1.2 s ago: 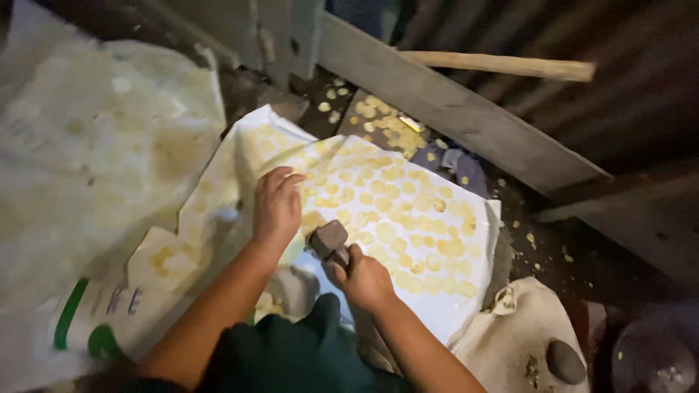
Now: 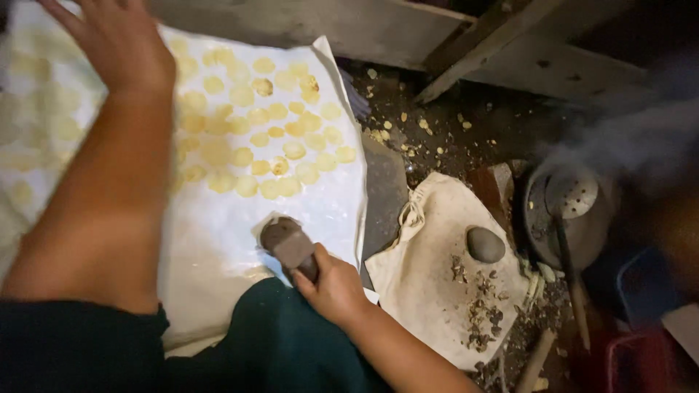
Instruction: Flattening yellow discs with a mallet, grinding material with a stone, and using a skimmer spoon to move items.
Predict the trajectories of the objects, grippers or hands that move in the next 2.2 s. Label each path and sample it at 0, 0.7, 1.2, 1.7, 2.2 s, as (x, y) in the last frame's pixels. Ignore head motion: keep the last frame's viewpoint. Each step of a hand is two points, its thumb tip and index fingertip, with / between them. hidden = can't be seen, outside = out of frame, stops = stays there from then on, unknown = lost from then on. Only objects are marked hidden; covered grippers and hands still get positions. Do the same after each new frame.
mallet with dark handle: (296, 250) (317, 272) stops
right hand: (293, 275)/(313, 261) (386, 195)/(367, 200) (553, 285)/(559, 271) (629, 279)/(627, 279) (571, 289)/(562, 281)

